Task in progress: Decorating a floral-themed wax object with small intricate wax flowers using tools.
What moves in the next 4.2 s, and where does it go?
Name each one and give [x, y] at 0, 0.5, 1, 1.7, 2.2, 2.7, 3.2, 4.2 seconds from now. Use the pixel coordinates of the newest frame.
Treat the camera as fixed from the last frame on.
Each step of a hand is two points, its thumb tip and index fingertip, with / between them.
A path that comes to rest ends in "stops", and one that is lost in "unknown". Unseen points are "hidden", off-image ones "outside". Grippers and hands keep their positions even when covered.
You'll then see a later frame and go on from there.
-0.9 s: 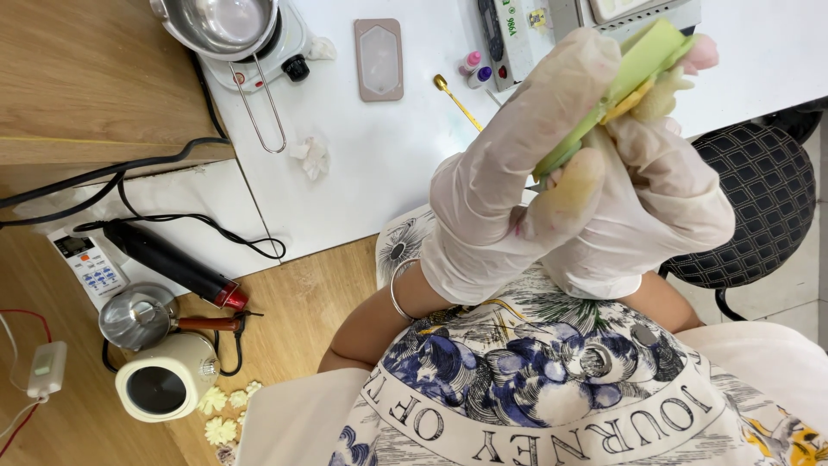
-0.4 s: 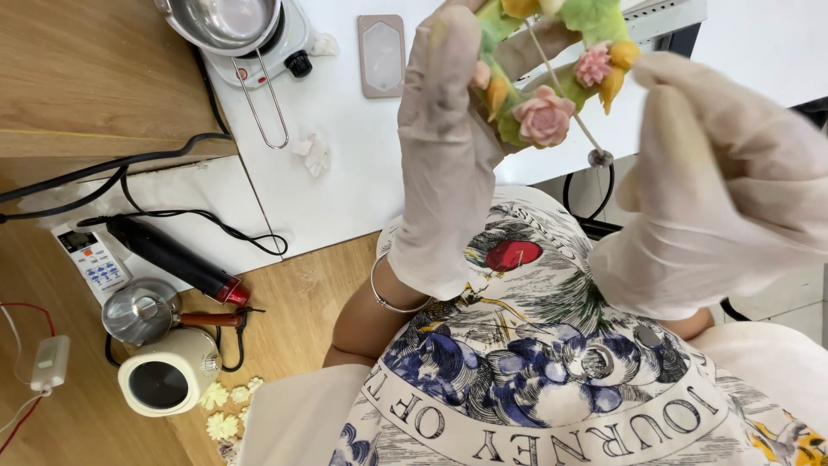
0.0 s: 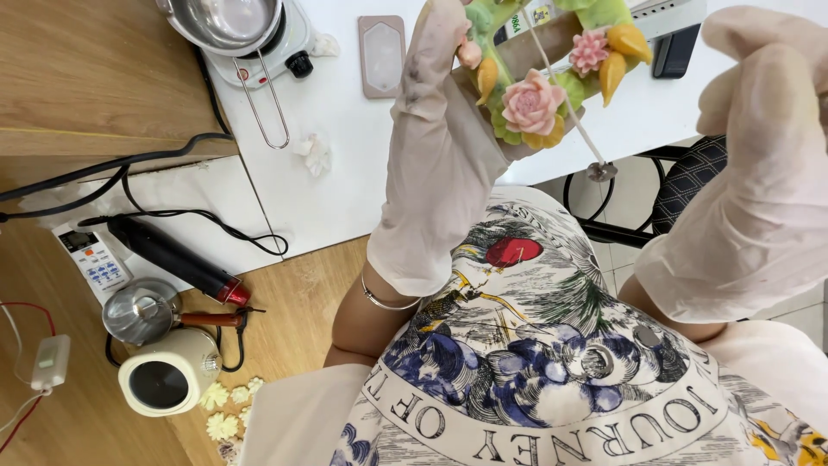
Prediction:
green floral wax wreath candle with wick: [543, 52] [565, 35] [615, 58] [654, 91] [519, 57] [451, 56] [515, 56] [555, 53]
wooden-handled awl: hidden hidden hidden [513, 108] [529, 121] [535, 125] [746, 164] [671, 64]
left hand: [411, 72]/[486, 15] [539, 108]/[512, 58] [527, 104]/[503, 51] [527, 112]/[503, 39] [473, 101]/[459, 27] [355, 48]/outside [398, 78]/outside [490, 87]/[471, 36]
right hand: [770, 72]/[738, 52] [601, 97]/[607, 71] [588, 85]/[603, 85] [605, 121]/[604, 107] [694, 129]/[704, 96] [522, 128]/[533, 119] [743, 151]/[734, 154] [579, 113]/[638, 86]

